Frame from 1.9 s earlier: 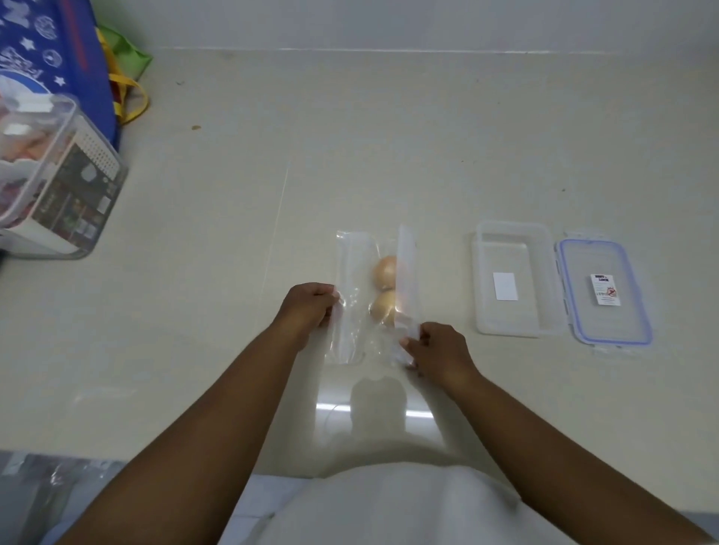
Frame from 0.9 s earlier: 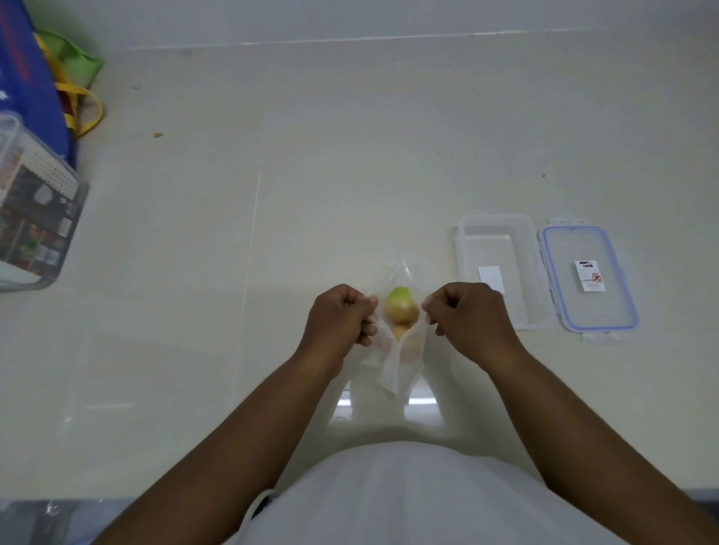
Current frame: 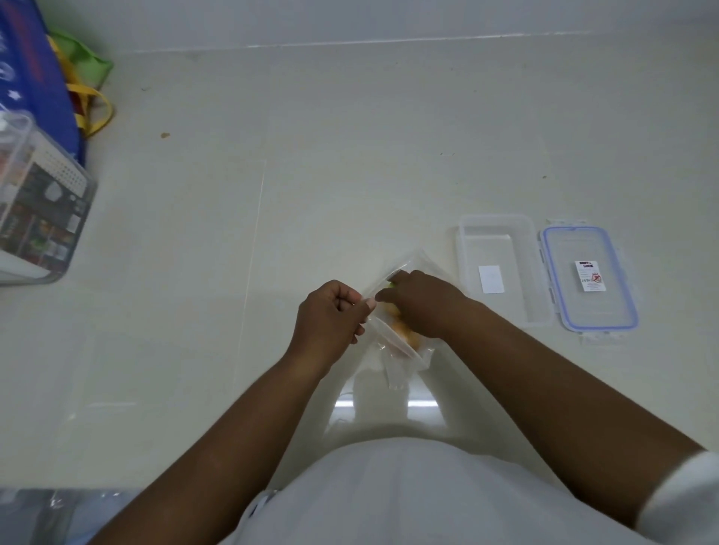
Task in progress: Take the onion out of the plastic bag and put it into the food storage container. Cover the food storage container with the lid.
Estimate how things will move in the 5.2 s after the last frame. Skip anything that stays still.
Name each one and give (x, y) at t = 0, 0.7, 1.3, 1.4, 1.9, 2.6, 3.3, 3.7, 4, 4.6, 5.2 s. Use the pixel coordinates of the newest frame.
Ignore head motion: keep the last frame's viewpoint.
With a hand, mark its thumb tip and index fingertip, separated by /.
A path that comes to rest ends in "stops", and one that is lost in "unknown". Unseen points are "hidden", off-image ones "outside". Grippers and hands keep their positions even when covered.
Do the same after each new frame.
clear plastic zip bag: (402, 324) (410, 314) (411, 314) (400, 319) (406, 340) (413, 321) (374, 322) (350, 331) (351, 326) (342, 287) (349, 285)
greenish onion: hidden (500, 262) (490, 291) stops
golden brown onion: (404, 334) (404, 338) (405, 340) (406, 341) (402, 330) (484, 259) stops
left hand: (370, 301)/(359, 306) (372, 299)/(361, 306) (372, 299)/(363, 308) (372, 299)/(363, 309) (375, 306)/(365, 314) (373, 304)/(365, 314) (358, 308)/(351, 310) (319, 352)/(291, 318) (343, 379)/(325, 340) (367, 328)/(348, 291) (631, 283)/(575, 274)
right hand: (404, 309)/(378, 295) (487, 285)/(493, 247) (451, 280)/(453, 252) (406, 308)/(397, 285) (408, 346)/(396, 318) (470, 265)/(486, 249) (386, 348)/(374, 318) (375, 366)/(374, 326) (371, 370)/(374, 327) (392, 338)/(396, 296) (628, 281)/(646, 283)

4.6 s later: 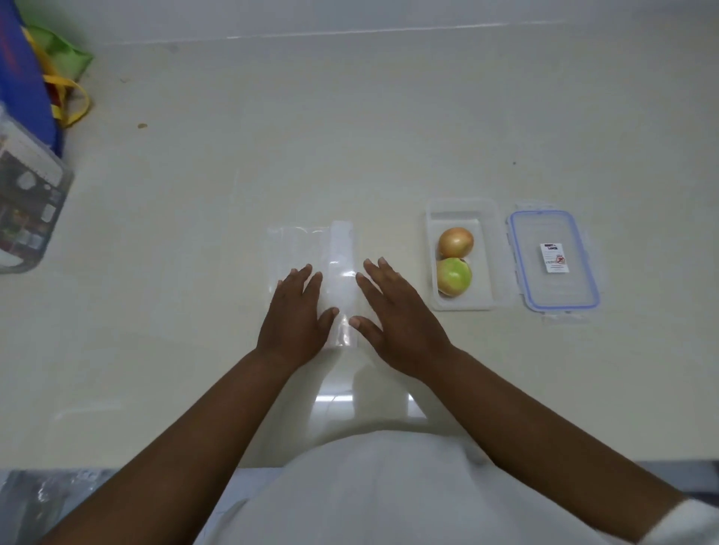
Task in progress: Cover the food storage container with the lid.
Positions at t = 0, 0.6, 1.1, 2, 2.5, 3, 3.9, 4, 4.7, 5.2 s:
greenish onion: (453, 276) (453, 276) (453, 276) (453, 276) (453, 276) (453, 276) (459, 279) (458, 283) (458, 323) (458, 318)
golden brown onion: (455, 243) (455, 243) (455, 243) (455, 243) (455, 243) (455, 243) (454, 246) (453, 248) (416, 311) (416, 312)
clear food storage container: (462, 255) (462, 255) (462, 255) (462, 255) (462, 255) (468, 259) (464, 265) (464, 267) (433, 316) (433, 315)
clear lid with blue seal: (553, 260) (559, 260) (578, 259) (468, 250) (465, 253) (464, 253) (463, 259) (462, 261) (431, 308) (432, 308)
left hand: (333, 308)/(317, 273) (589, 261)/(539, 255) (571, 247)/(542, 249) (443, 245)/(413, 231) (443, 249)/(411, 229) (454, 250)/(428, 250) (445, 256)/(429, 260) (445, 259)/(429, 264) (388, 298)/(367, 279) (387, 304)/(372, 301)
right hand: (354, 315)/(361, 275) (592, 262)/(611, 265) (623, 259)/(627, 262) (502, 245)/(513, 253) (499, 251)/(523, 236) (489, 252)/(509, 254) (494, 254)/(501, 257) (494, 254)/(502, 257) (451, 272)/(446, 257) (489, 317)/(511, 335)

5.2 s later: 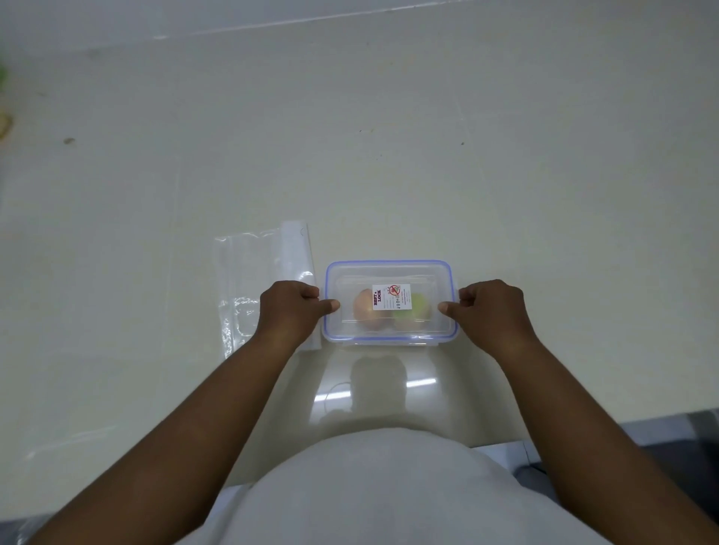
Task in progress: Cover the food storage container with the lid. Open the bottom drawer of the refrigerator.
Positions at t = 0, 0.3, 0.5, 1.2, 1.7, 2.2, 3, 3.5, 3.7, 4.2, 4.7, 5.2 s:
golden brown onion: (370, 307) (369, 307) (370, 308) (368, 313) (368, 324) stops
clear lid with blue seal: (390, 300) (391, 299) (391, 300) (389, 294) (405, 290) stops
left hand: (338, 302)/(323, 301) (337, 305)/(325, 302) (336, 306)/(324, 303) (333, 305)/(320, 304) (369, 418)/(362, 426) outside outside outside outside unknown
right hand: (442, 303)/(466, 318) (441, 306)/(452, 310) (441, 304)/(451, 308) (454, 301)/(448, 300) outside/(523, 530) outside unknown

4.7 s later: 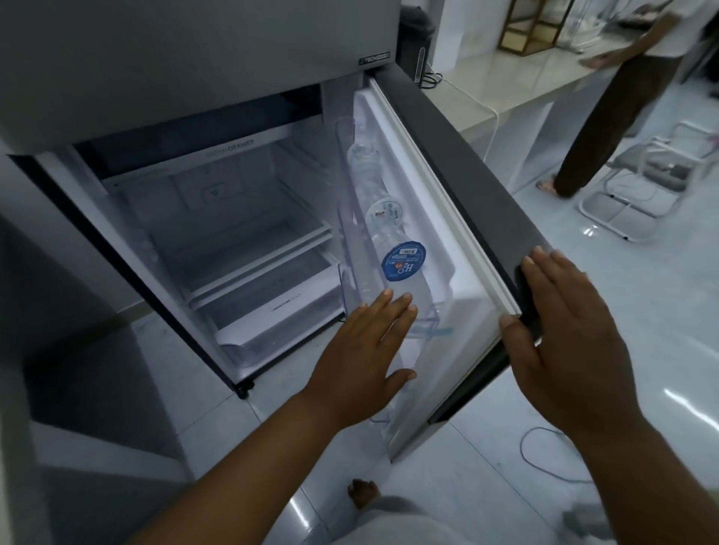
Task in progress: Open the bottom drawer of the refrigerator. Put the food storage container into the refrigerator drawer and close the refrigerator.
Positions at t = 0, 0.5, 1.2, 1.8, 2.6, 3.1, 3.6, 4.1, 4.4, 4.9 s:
greenish onion: outside outside outside outside (55, 511) (219, 352) (259, 282) (254, 252) (243, 244) (238, 240)
golden brown onion: outside outside outside outside outside (180, 362) (236, 275) (236, 254) (226, 252) (223, 248)
clear food storage container: outside outside outside outside (28, 539) (196, 359) (242, 285) (243, 259) (235, 253) (231, 247)
clear lid with blue seal: outside outside outside outside (17, 537) (192, 354) (240, 280) (241, 252) (233, 247) (229, 243)
grey lower refrigerator door: (433, 264) (412, 292) stops
left hand: (417, 368)/(410, 306) (271, 425)/(239, 378) outside outside outside (175, 397)/(159, 386) (228, 314)/(217, 303) (226, 271)/(222, 267) (219, 265)/(209, 264) (211, 260)/(195, 268)
right hand: (510, 310)/(531, 261) (313, 357)/(325, 304) outside outside (110, 456)/(97, 454) (248, 342)/(242, 340) (277, 280)/(276, 281) (266, 246)/(271, 253) (257, 240)/(264, 248) (256, 236)/(265, 234)

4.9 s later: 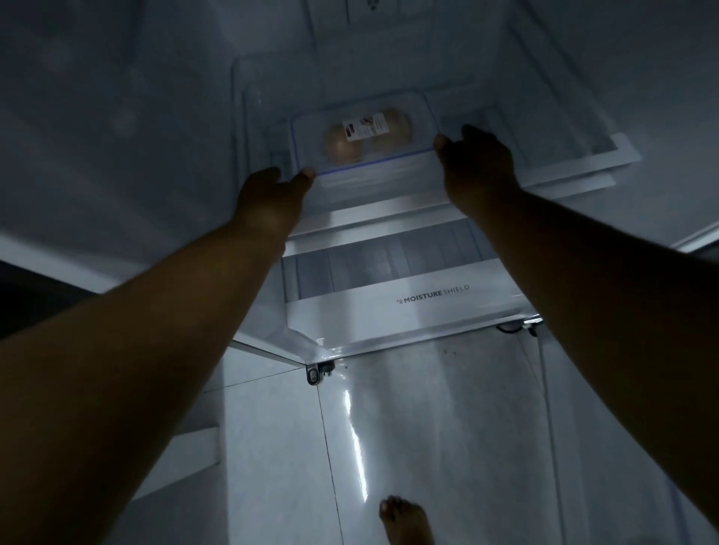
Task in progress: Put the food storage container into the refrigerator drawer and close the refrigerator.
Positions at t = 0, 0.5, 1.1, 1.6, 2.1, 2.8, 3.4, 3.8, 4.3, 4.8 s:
greenish onion: (391, 129) (391, 168) (391, 168) (391, 168) (391, 168) hidden hidden hidden hidden hidden
left hand: (310, 166)/(277, 172) (289, 486)/(264, 408) unknown
right hand: (442, 129)/(462, 130) (510, 460)/(533, 391) unknown

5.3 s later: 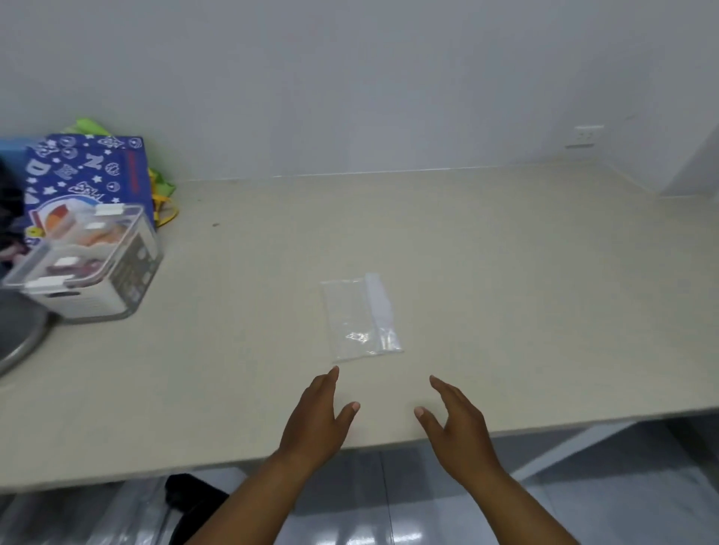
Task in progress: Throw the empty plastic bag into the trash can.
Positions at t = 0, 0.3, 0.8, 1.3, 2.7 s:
clear plastic zip bag: (362, 318) (362, 318) (358, 318) (276, 367) outside
left hand: (352, 398)/(332, 365) (336, 368)/(316, 348) (335, 331)/(319, 331) (259, 402)/(257, 398) outside
right hand: (417, 407)/(428, 377) (400, 361)/(408, 345) (390, 326)/(395, 329) (310, 362)/(310, 357) outside/(251, 537)

